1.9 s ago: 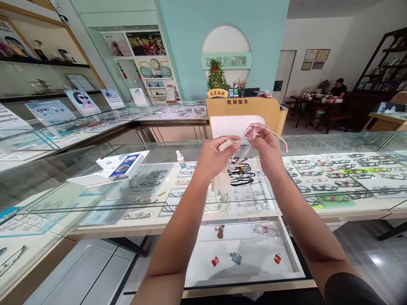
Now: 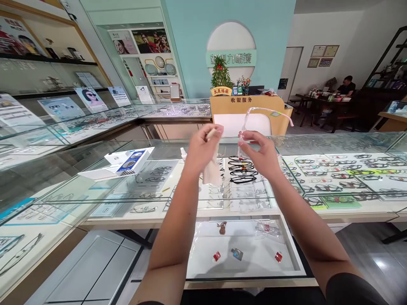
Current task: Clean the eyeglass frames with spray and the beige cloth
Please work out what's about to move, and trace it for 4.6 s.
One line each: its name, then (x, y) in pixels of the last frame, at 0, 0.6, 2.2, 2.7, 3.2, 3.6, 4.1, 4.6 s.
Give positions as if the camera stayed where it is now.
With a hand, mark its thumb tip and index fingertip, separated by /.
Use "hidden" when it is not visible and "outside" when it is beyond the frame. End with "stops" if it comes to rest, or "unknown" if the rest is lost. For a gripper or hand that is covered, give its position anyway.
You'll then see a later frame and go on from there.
clear pink eyeglasses: (242, 134) (240, 139) (243, 133) (232, 143) (246, 131) (246, 131) (246, 132) (243, 134)
beige cleaning cloth: (212, 164) hidden (170, 177) stops
small white spray bottle: (184, 155) (184, 155) (215, 140) (221, 142) (227, 144) (228, 148) (192, 133) (142, 163)
left hand: (224, 129)/(224, 132) (188, 160)/(177, 157) (207, 115)/(221, 147) unknown
right hand: (239, 142)/(239, 137) (237, 146)/(235, 137) (245, 138)/(239, 138) (236, 147)/(230, 149) (249, 135)/(242, 134) (248, 135)/(241, 134) (250, 135)/(242, 134) (245, 136)/(239, 136)

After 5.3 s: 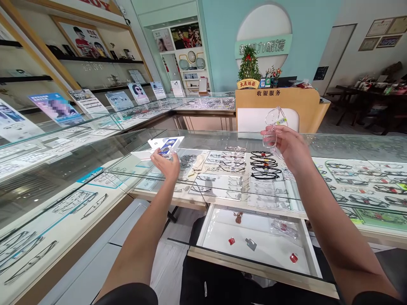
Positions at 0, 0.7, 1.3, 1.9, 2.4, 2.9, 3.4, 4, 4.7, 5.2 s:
clear pink eyeglasses: (272, 129) (276, 127) (278, 126) (276, 127) (269, 131) (267, 135) (264, 137) (263, 139) (268, 137) (267, 141)
beige cleaning cloth: (198, 164) (193, 165) (217, 135) (264, 143) (253, 140) (258, 151) (263, 149) (262, 142) (272, 145) (264, 148)
small white spray bottle: (167, 158) (175, 155) stops
left hand: (174, 154)/(160, 149) (200, 155)/(197, 155) (217, 119)/(217, 124) (250, 121)/(247, 124) (246, 117)/(246, 120) (259, 123)/(260, 131) (261, 132)/(260, 134) (268, 139)/(265, 137) (277, 127)/(268, 136) (278, 137)/(265, 140)
right hand: (275, 131)/(267, 130) (279, 130)/(272, 129) (282, 129)/(274, 128) (282, 129)/(272, 132) (276, 133)/(266, 137) (273, 137)/(265, 143) (272, 140)/(263, 145) (270, 144)/(263, 150) (272, 141)/(266, 148) (271, 144)/(266, 154)

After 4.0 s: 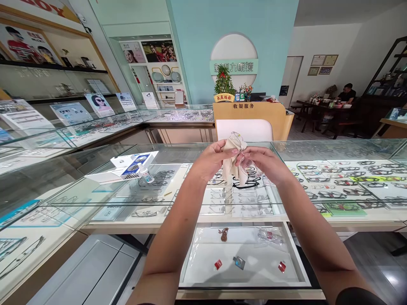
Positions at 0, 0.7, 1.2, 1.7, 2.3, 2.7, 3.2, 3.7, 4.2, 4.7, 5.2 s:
clear pink eyeglasses: (238, 152) (241, 150) (240, 153) (236, 155) (237, 156) (239, 152) (246, 142) (243, 142) (247, 141) (250, 140) (245, 140)
beige cleaning cloth: (233, 157) (238, 161) (235, 163) (232, 166) (232, 166) (233, 160) (245, 175) (243, 170) (243, 169) (247, 168) (241, 169)
left hand: (241, 151)/(240, 149) (247, 140)/(242, 148) (249, 150)/(239, 152) (232, 138)/(233, 152) (238, 141)/(233, 152) (228, 135)/(231, 146) (245, 148)/(247, 160) (249, 148)/(249, 156) (253, 150)/(247, 157) (257, 158)/(254, 153) (244, 145)/(245, 149)
right hand: (244, 156)/(239, 162) (246, 153)/(241, 160) (245, 156)/(241, 166) (243, 156)/(241, 166) (240, 160)/(236, 169) (246, 152)/(239, 159) (252, 143)/(244, 145) (247, 145)/(238, 145) (250, 143)/(242, 143) (255, 139)/(246, 142) (247, 145)/(235, 144)

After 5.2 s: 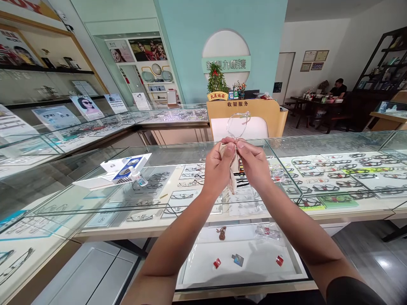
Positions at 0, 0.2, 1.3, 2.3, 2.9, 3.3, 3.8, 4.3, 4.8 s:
clear pink eyeglasses: (235, 139) (237, 139) (246, 137) (247, 151) (239, 138) (232, 129) stops
beige cleaning cloth: (231, 168) (232, 168) (236, 169) (211, 157) (202, 144) (196, 144) (196, 152) stops
left hand: (233, 143)/(236, 147) (230, 142)/(233, 156) (231, 143)/(236, 154) (242, 164)/(231, 133) (231, 146)/(216, 127) (223, 139)/(206, 123) (220, 141)/(207, 130) stops
right hand: (236, 144)/(225, 143) (237, 142)/(230, 142) (248, 135)/(239, 138) (247, 148)/(249, 165) (260, 137)/(259, 128) (248, 141)/(256, 123) (252, 139)/(257, 124) (252, 140)/(261, 126) (253, 138)/(261, 124)

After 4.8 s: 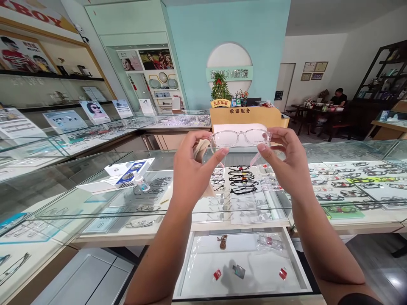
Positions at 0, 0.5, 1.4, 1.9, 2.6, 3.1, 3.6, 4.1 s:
clear pink eyeglasses: (241, 137) (235, 134) (236, 136) (236, 136) (234, 137) (233, 138) (232, 139) (225, 138)
left hand: (226, 149)/(213, 139) (220, 147)/(206, 136) (223, 146)/(208, 131) (227, 147)/(208, 129) (225, 148)/(205, 130) (223, 149)/(205, 129) (222, 149)/(202, 129) (221, 148)/(207, 135)
right hand: (259, 146)/(267, 133) (253, 143)/(260, 130) (254, 147)/(261, 127) (253, 147)/(261, 128) (250, 150)/(258, 131) (250, 150)/(258, 132) (251, 151)/(259, 132) (244, 153)/(251, 140)

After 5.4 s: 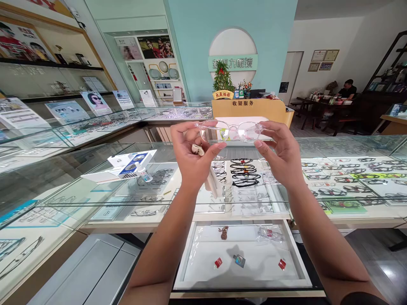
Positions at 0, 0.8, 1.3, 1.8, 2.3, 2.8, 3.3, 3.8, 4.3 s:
clear pink eyeglasses: (233, 131) (231, 132) (232, 133) (238, 132) (236, 130) (236, 131) (234, 136) (236, 140) (269, 157)
beige cleaning cloth: (207, 171) (209, 174) (204, 171) (203, 161) (204, 165) (202, 163) (208, 170) (216, 174) (233, 183)
left hand: (228, 143)/(199, 128) (223, 148)/(199, 128) (223, 146)/(199, 125) (230, 146)/(204, 124) (228, 143)/(204, 120) (229, 146)/(208, 123) (226, 145)/(206, 125) (228, 146)/(217, 129) (256, 155)/(259, 147)
right hand: (255, 144)/(259, 126) (256, 145)/(262, 129) (257, 147)/(264, 132) (261, 143)/(268, 126) (261, 143)/(267, 125) (259, 143)/(265, 126) (259, 141)/(262, 130) (263, 133)/(262, 137) (267, 144)/(257, 136)

